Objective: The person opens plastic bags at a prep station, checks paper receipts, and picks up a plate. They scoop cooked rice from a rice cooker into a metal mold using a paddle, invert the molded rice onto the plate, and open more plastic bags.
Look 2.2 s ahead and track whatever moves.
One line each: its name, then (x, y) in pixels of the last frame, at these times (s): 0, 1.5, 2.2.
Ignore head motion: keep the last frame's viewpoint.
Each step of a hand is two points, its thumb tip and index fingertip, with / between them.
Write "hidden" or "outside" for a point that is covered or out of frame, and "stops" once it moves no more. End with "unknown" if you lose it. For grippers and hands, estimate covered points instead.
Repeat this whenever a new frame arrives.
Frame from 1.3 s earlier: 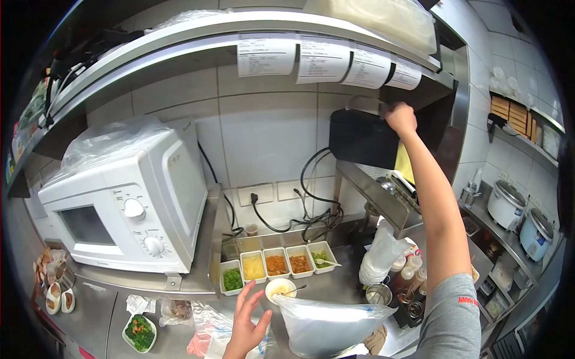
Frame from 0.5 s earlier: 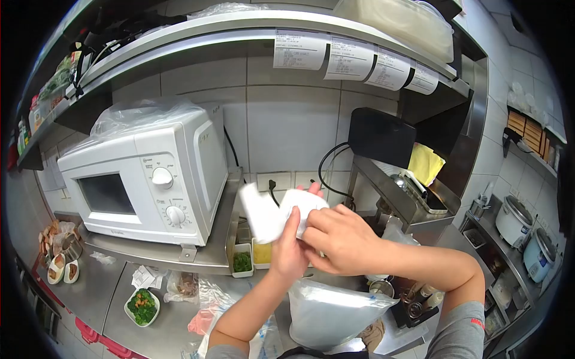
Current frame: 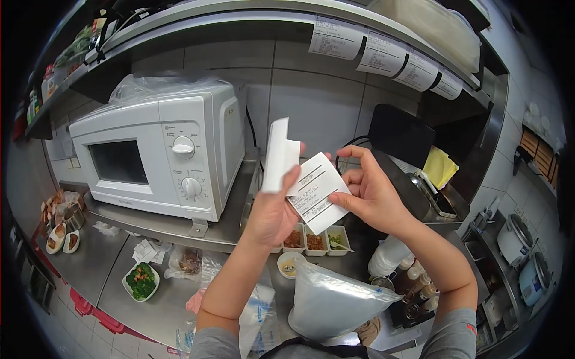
printed paper receipt: (318, 192) (277, 34) (275, 30)
curled white paper receipt: (279, 155) (212, 245) (275, 303)
left hand: (290, 163)/(309, 152) (228, 259)/(204, 209) (304, 330)/(236, 296)
right hand: (334, 198)/(339, 161) (293, 44)/(286, 25) (287, 325)/(274, 281)

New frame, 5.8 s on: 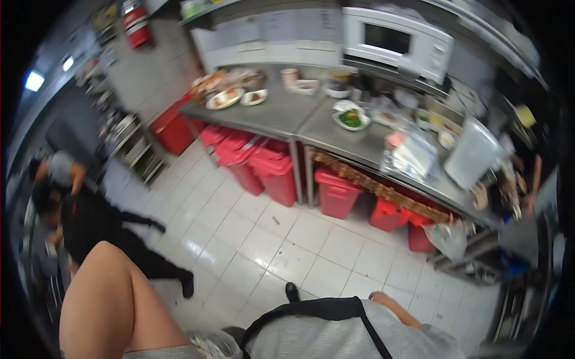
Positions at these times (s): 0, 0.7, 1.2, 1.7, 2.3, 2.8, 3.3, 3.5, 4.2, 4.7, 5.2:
round white plate: hidden hidden hidden hidden hidden hidden hidden hidden outside (369, 312) (448, 267)

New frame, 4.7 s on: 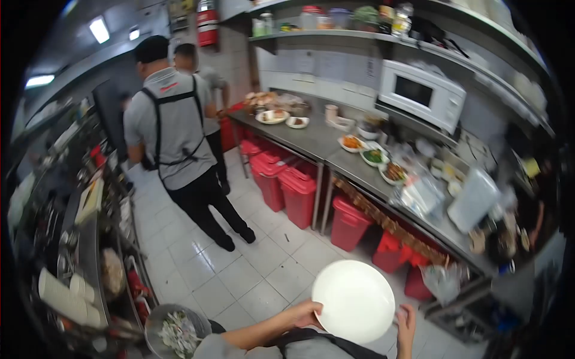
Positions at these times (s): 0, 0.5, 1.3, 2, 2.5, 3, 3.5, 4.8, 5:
round white plate: (353, 301) (433, 286) (503, 324) (524, 289) (527, 280) (527, 280) (527, 280) hidden hidden
left hand: (319, 317)/(332, 305) (436, 255)/(444, 259) (498, 313)/(497, 317) (522, 294)/(522, 294) (529, 298)/(529, 299) (537, 298)/(538, 299) unknown
right hand: (393, 321)/(395, 311) (454, 291)/(448, 286) (512, 344)/(508, 337) outside unknown

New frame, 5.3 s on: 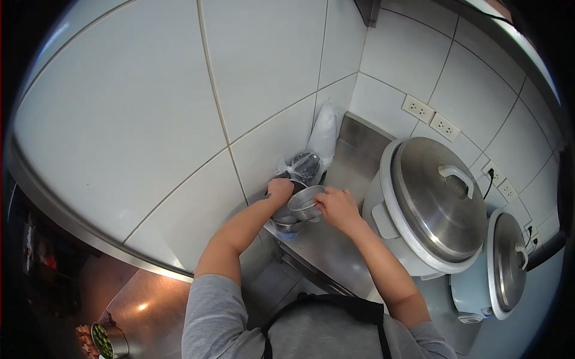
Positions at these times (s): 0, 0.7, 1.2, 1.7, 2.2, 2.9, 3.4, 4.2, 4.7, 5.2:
round metal rice mold: (305, 203) (300, 206) (299, 208) (298, 207) (288, 203) stops
round metal rice mold: hidden hidden hidden (291, 187) (286, 181) (288, 190) (284, 188) (280, 190) (291, 184) (304, 191)
white plastic rice paddle: (310, 222) (310, 222) (310, 222) (310, 222) (292, 222) (317, 218) (485, 181) (452, 169) (501, 153) (452, 165)
large steel rice cooker lid: (439, 198) (439, 198) (439, 198) (439, 198) (439, 198) (439, 198) (439, 198) (440, 200) (480, 183) (442, 200)
left hand: (285, 189)/(284, 190) (286, 186)/(286, 182) (284, 189)/(286, 184) (278, 190)/(284, 178) (271, 188)/(276, 172) (270, 195)/(277, 178) (281, 197)/(284, 191) (266, 199)/(275, 190) (277, 193)/(287, 184) (290, 199)/(299, 191)
right hand: (320, 205)/(319, 201) (313, 211)/(313, 207) (314, 211)/(313, 206) (315, 211)/(315, 206) (296, 215)/(298, 199) (331, 224)/(334, 218) (503, 212)/(503, 209) (460, 182)/(465, 176) (502, 169)/(506, 168) (460, 179)/(465, 179)

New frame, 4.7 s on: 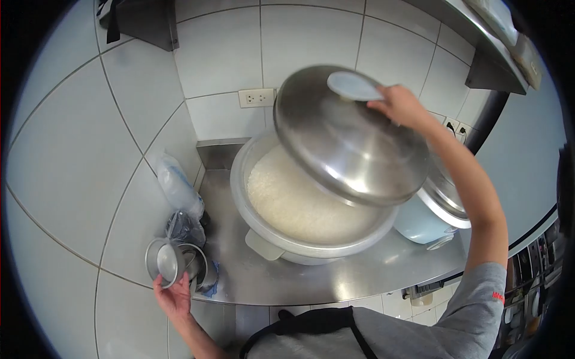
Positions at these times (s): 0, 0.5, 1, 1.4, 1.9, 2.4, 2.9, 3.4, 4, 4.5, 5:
round metal rice mold: (164, 262) (175, 263) (213, 281) (258, 318) (221, 278) (210, 277) (202, 302) (262, 306) (395, 251) (453, 181) (449, 176)
white plastic rice paddle: (358, 88) (307, 138) (351, 150) (419, 134) (455, 140) (379, 73) (346, 93) (439, 140) (462, 176) (477, 207) (481, 172)
large steel rice cooker lid: (351, 135) (319, 177) (322, 179) (315, 203) stops
smaller steel rice cooker lid: (449, 184) (449, 184) (449, 184) (449, 184) (441, 175) (361, 141) (335, 148) stops
left hand: (158, 278)/(163, 263) (168, 278)/(173, 265) (211, 299)/(210, 280) (259, 336)/(253, 318) (221, 294)/(219, 278) (211, 293)/(208, 278) (203, 316)/(198, 302) (266, 322)/(256, 304) (400, 272)/(386, 254) (453, 186)/(445, 172) (449, 172)/(443, 170)
right hand: (369, 104)/(376, 98) (323, 146)/(332, 141) (327, 152)/(327, 145) (369, 139)/(361, 135) (453, 150)/(455, 158) (365, 90)/(369, 102) (331, 108)/(335, 119) (425, 133)/(436, 143) (434, 165)/(432, 165) (459, 206)/(460, 206) (467, 172)/(465, 172)

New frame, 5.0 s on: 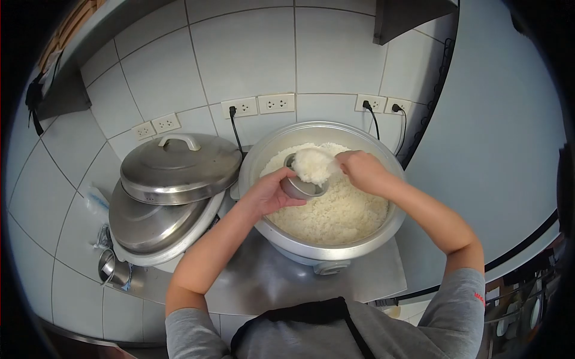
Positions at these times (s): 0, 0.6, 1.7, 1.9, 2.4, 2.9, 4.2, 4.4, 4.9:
round metal rice mold: (305, 178) (295, 164) (296, 174) (289, 167) (277, 166) (269, 161) (283, 162) (281, 164) (237, 161)
white plastic rice paddle: (318, 165) (326, 183) (311, 152) (293, 160) (284, 165) hidden (300, 136) (291, 156) (245, 151)
left hand: (292, 173)/(299, 170) (279, 163)/(292, 161) (285, 169)/(291, 168) (280, 161)/(287, 160) (266, 168)/(270, 160) (250, 160)/(264, 158) (272, 171)/(277, 161) (270, 172)/(275, 159) (224, 176)/(229, 159)
right hand: (347, 166)/(346, 167) (342, 181)/(342, 180) (345, 159)/(336, 152) (328, 182)/(314, 165) (319, 173)/(306, 161) (309, 184)/(308, 184) (328, 163)/(311, 141) (326, 168)/(310, 149) (278, 166)/(266, 147)

